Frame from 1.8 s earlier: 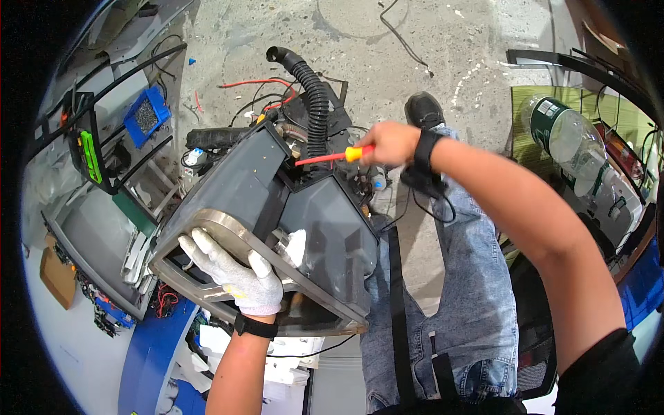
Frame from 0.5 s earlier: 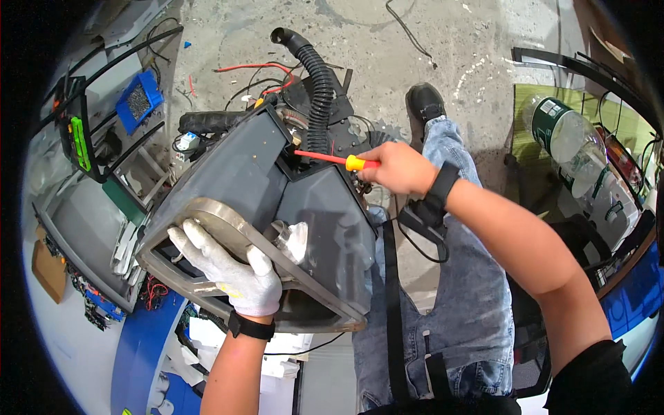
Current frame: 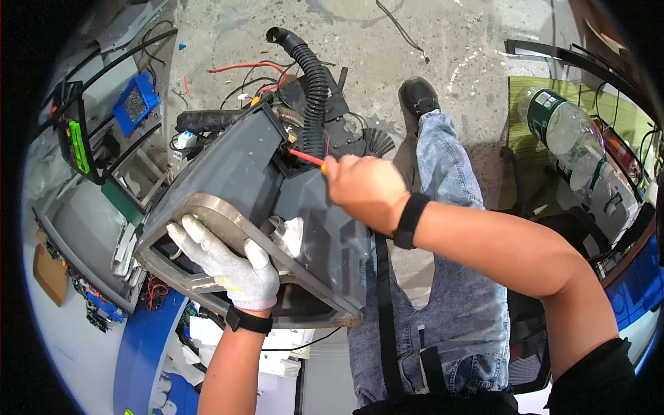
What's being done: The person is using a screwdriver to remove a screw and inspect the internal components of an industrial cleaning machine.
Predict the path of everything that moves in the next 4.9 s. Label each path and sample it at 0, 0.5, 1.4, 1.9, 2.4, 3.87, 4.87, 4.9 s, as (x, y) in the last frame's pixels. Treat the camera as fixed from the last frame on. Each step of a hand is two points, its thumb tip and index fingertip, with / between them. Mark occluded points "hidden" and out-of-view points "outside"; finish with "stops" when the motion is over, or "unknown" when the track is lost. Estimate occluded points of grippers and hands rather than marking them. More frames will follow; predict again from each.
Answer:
red and yellow screwdriver: (321, 164) (343, 152) (354, 202) (350, 161) (345, 143) (331, 133) (337, 154) (335, 157)
gray cleaning machine tank housing: (261, 213) (260, 214) (267, 211) (271, 210) (270, 209) (261, 209) (253, 227) (253, 230)
right hand: (342, 182)/(342, 165) (357, 166)/(356, 151) (379, 224)/(375, 203) (371, 177)/(364, 164) (373, 153)/(368, 149) (350, 138)/(348, 127) (369, 170)/(366, 162) (369, 171)/(364, 162)

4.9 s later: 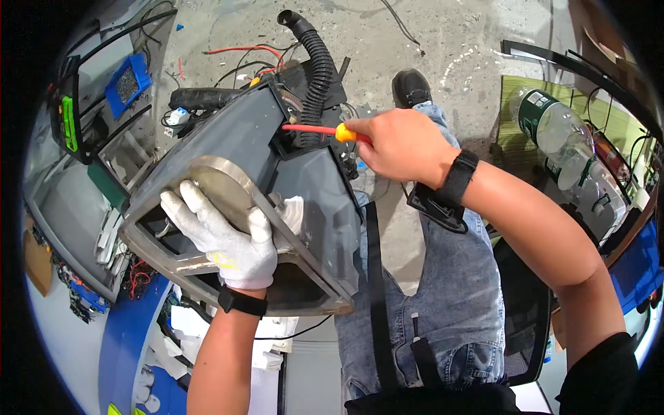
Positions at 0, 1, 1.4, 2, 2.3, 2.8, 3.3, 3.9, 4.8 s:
red and yellow screwdriver: (338, 132) (310, 124) (299, 122) (335, 137) (330, 137) (327, 134) (313, 124) (317, 132) (305, 130)
gray cleaning machine tank housing: (253, 197) (256, 198) (261, 198) (271, 189) (267, 188) (261, 185) (247, 182) (244, 191) (241, 192)
left hand: (248, 208)/(184, 181) (266, 202)/(190, 179) (250, 200)/(187, 177) (236, 202)/(175, 183) unknown
right hand: (371, 147)/(366, 140) (311, 151)/(307, 149) (333, 142)/(327, 139) (360, 155)/(360, 153) (352, 149)/(352, 148) (340, 141)/(338, 136) (323, 126)/(330, 123) (337, 145)/(331, 141) (331, 145)/(331, 141)

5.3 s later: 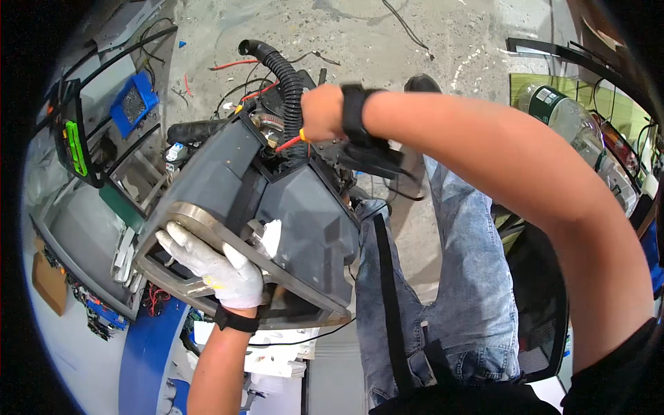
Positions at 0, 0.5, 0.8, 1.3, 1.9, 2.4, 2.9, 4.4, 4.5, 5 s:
red and yellow screwdriver: (300, 137) (314, 152) (329, 155) (333, 143) (323, 159) (308, 164) (310, 157) (319, 132) (321, 144) (316, 165)
gray cleaning machine tank housing: (251, 220) (254, 221) (262, 218) (262, 220) (258, 219) (252, 222) (250, 217) (250, 211) (249, 217) (236, 243)
left hand: (229, 239)/(170, 225) (225, 237)/(166, 224) (220, 233)/(162, 219) (213, 235)/(162, 222) (216, 232)/(164, 222) (224, 230)/(166, 217) (215, 230)/(160, 219) (220, 231)/(157, 223) (212, 233)/(158, 222) (224, 223)/(163, 215)
right hand: (319, 138)/(325, 131) (342, 164)/(340, 159) (349, 162)/(337, 156) (346, 150)/(344, 141) (344, 166)/(345, 167) (327, 174)/(331, 172) (331, 164)/(336, 162) (329, 141)/(344, 140) (333, 148)/(337, 146) (329, 172)/(330, 161)

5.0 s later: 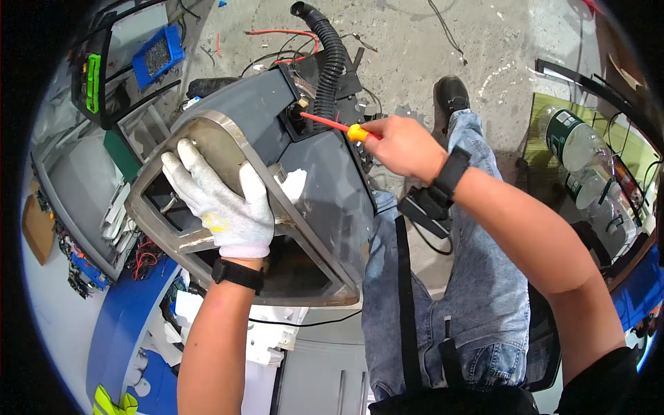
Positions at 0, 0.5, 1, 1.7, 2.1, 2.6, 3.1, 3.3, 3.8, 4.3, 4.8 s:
red and yellow screwdriver: (351, 131) (340, 125) (332, 115) (347, 109) (345, 115) (347, 106) (347, 110) (336, 104) (339, 89) (359, 106) (359, 112)
gray cleaning machine tank housing: (259, 187) (255, 183) (248, 178) (262, 174) (264, 166) (271, 153) (280, 148) (277, 152) (271, 159) (260, 163) (259, 161)
left hand: (250, 163)/(182, 139) (249, 164)/(184, 137) (240, 156)/(174, 137) (223, 155)/(167, 137) (215, 157)/(165, 140) (237, 171)/(166, 148) (233, 180)/(167, 154) (237, 185)/(169, 157) (203, 207)/(200, 174) (200, 207)/(202, 184) (222, 208)/(189, 183)
right hand: (365, 139)/(365, 131) (352, 134)/(349, 133) (339, 121)/(344, 119) (368, 119)/(363, 117) (364, 123)/(361, 119) (369, 106)/(366, 108) (356, 117)/(354, 114) (348, 109)/(343, 105) (354, 93)/(344, 85) (377, 113)/(370, 102) (375, 119)/(366, 106)

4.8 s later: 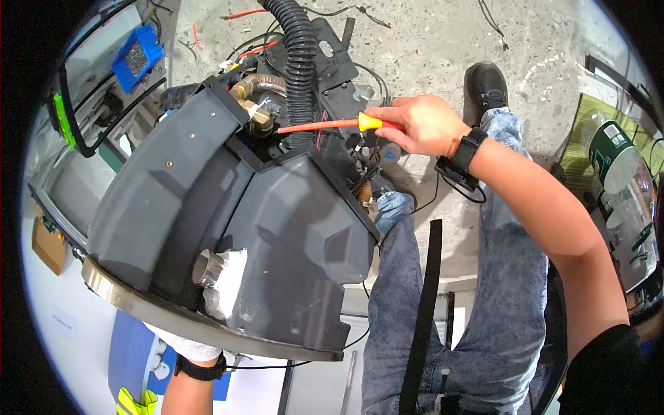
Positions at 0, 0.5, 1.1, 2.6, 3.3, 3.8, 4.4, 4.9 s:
red and yellow screwdriver: (360, 122) (358, 142) (363, 128) (300, 99) (338, 136) (347, 116) (318, 120) (307, 129)
gray cleaning machine tank housing: (226, 220) (225, 222) (227, 223) (186, 245) (201, 259) (206, 253) (210, 245) (203, 249)
left hand: (190, 298)/(155, 262) (155, 305)/(155, 266) (149, 290)/(137, 250) (192, 256)/(105, 251) (154, 261)/(104, 242) (152, 263)/(105, 244) (188, 247)/(112, 248) (158, 256)/(104, 240)
right hand: (383, 134)/(370, 113) (372, 154)/(368, 138) (381, 140)/(376, 121) (329, 96)/(343, 81) (350, 155)/(362, 142) (361, 130)/(369, 113) (348, 128)/(356, 120) (336, 132)/(352, 125)

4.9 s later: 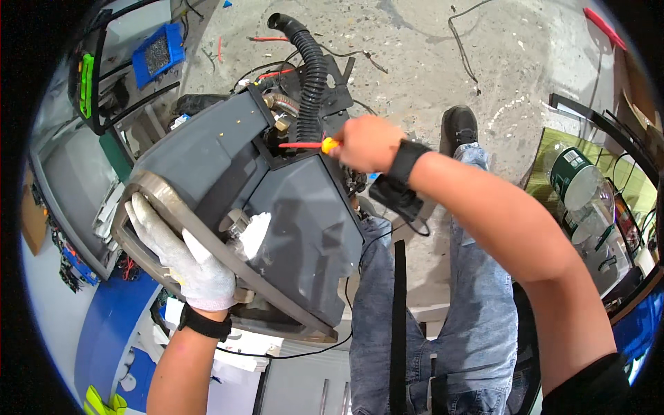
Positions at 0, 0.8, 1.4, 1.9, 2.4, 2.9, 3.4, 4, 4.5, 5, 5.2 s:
red and yellow screwdriver: (324, 145) (334, 148) (334, 141) (347, 145) (345, 135) (336, 119) (344, 133) (338, 126) (331, 128) (334, 143) (339, 153)
gray cleaning machine tank housing: (245, 214) (230, 225) (229, 226) (242, 223) (247, 216) (245, 208) (246, 211) (236, 204) (226, 206) (233, 215) (236, 221)
left hand: (200, 213)/(145, 187) (207, 211)/(143, 190) (200, 210)/(141, 190) (187, 215)/(137, 195) (188, 211)/(141, 189) (205, 222)/(146, 195) (195, 217)/(146, 194) (177, 217)/(138, 195) (187, 225)/(141, 198) (181, 215)/(136, 194) (184, 211)/(139, 190)
right hand: (347, 150)/(357, 147) (343, 161)/(356, 155) (343, 147)/(356, 144) (360, 155)/(365, 147) (359, 149)/(359, 137) (361, 128)/(366, 121) (367, 143)/(374, 138) (355, 135)/(358, 128) (338, 134)/(344, 129) (355, 157)/(362, 153) (351, 168)/(359, 157)

